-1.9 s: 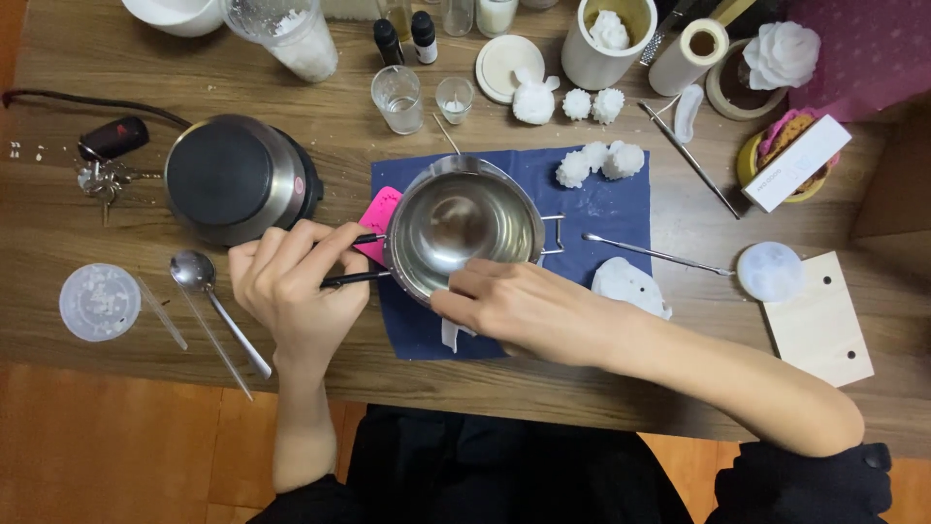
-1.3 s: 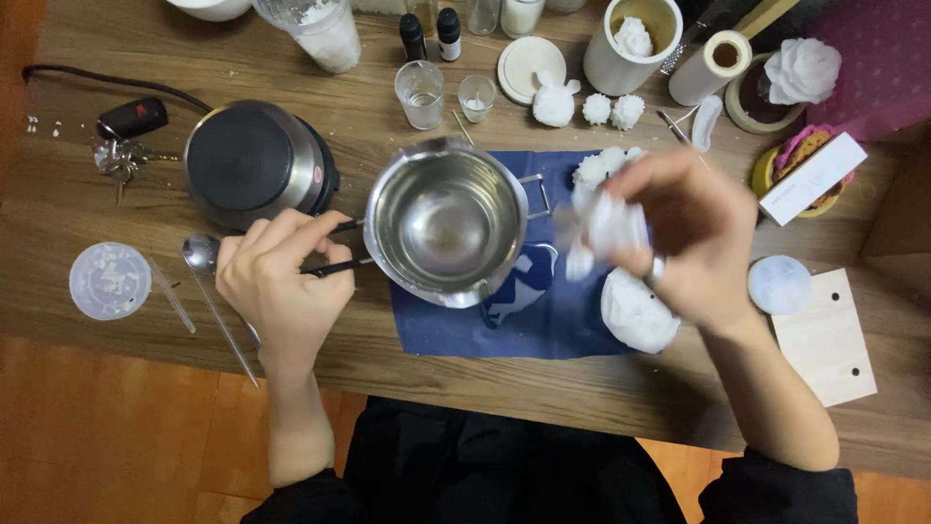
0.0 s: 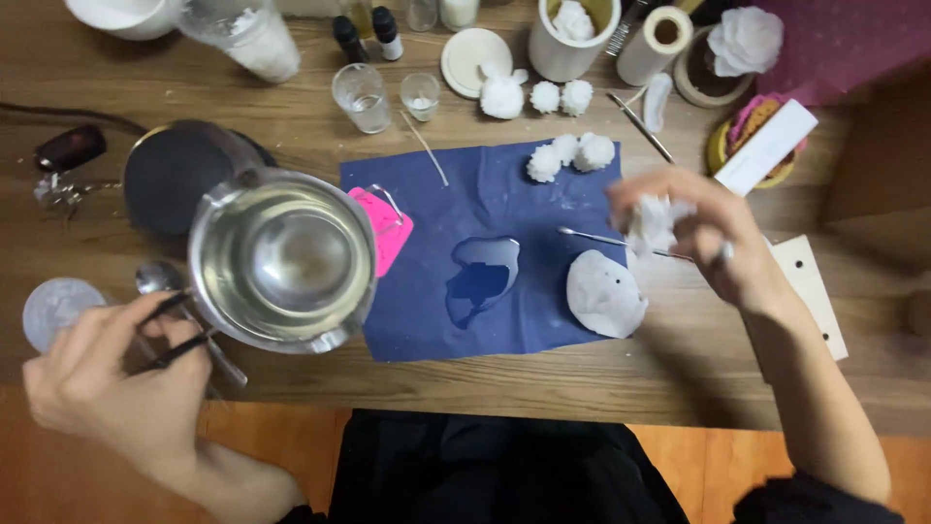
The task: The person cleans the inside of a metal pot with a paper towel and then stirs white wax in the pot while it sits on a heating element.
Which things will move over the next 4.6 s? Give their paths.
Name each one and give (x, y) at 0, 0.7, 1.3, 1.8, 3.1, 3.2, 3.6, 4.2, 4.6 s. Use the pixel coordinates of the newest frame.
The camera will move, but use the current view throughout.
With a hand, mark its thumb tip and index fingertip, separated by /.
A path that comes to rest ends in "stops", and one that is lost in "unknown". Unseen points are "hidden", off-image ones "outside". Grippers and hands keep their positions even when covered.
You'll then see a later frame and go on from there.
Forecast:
steel melting pot with black handle: (284, 261) (238, 273) (223, 281) (189, 248) (162, 174) (156, 160) stops
crumpled white paper towel: (655, 226) (618, 318) (569, 162) (486, 150) (205, 156) (258, 167) (543, 191) (789, 189) (838, 176)
flat white wax disc: (605, 294) (591, 280) (471, 269) (414, 257) (139, 191) (139, 191) (139, 191) (183, 187) (194, 181)
left hand: (159, 336)/(172, 297) (104, 367)/(124, 323) (88, 370)/(106, 337) (51, 349)/(62, 324) (48, 243)/(30, 222) (48, 265)/outside (94, 243)/(94, 206) (159, 170)/(165, 162) (190, 193)/(167, 161)
right hand: (659, 244)/(624, 213) (606, 316)/(607, 313) (524, 216)/(543, 228) (445, 191)/(471, 205) (110, 179)/(145, 169) (157, 203)/(215, 179) (454, 218)/(486, 222) (700, 173)/(672, 197) (772, 149)/(745, 175)

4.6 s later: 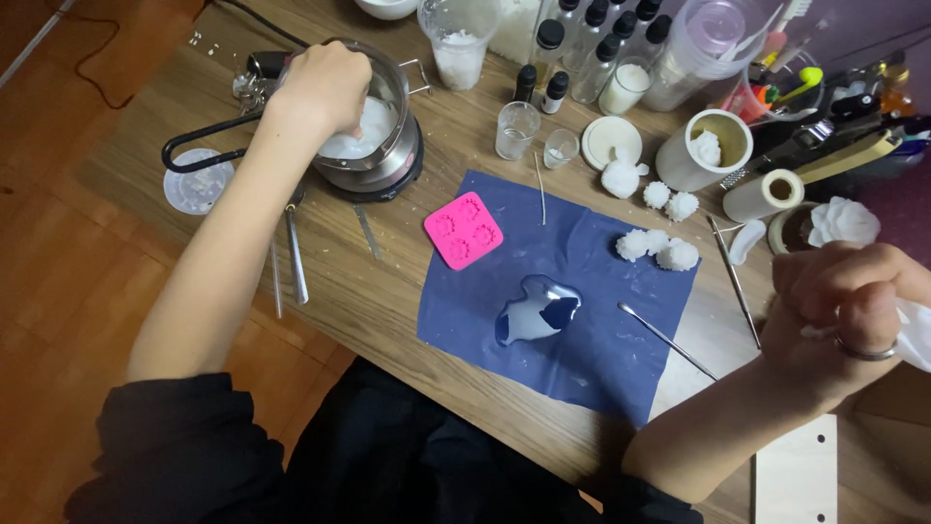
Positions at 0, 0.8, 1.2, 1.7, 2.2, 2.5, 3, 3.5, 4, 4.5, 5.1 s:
crumpled white paper towel: (909, 335) (891, 329) (882, 322) (853, 252) (639, 204) (589, 246) (367, 301) (320, 261) stops
left hand: (351, 135)/(349, 105) (334, 111)/(352, 116) (336, 123)/(350, 113) (346, 114)/(359, 110) (345, 113)/(358, 115) (343, 108)/(360, 120) (345, 115)/(359, 108) (333, 111)/(352, 120) (344, 126)/(348, 93) (337, 113)/(351, 105) (338, 108)/(356, 95)
right hand: (866, 291)/(826, 311) (848, 286)/(821, 310) (832, 276)/(809, 303) (836, 219)/(786, 228) (699, 185)/(620, 123) (562, 252)/(545, 205) (376, 316)/(370, 279) (353, 317)/(356, 301) (354, 367)/(361, 357) (366, 364)/(373, 356) (369, 363)/(378, 355)

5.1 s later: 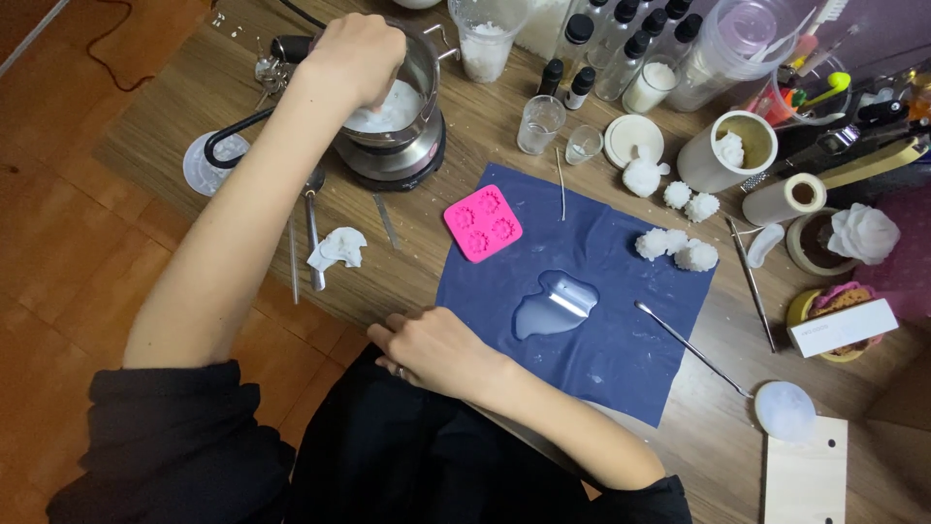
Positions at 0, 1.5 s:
left hand: (359, 95)/(377, 82) (380, 116)/(372, 74)

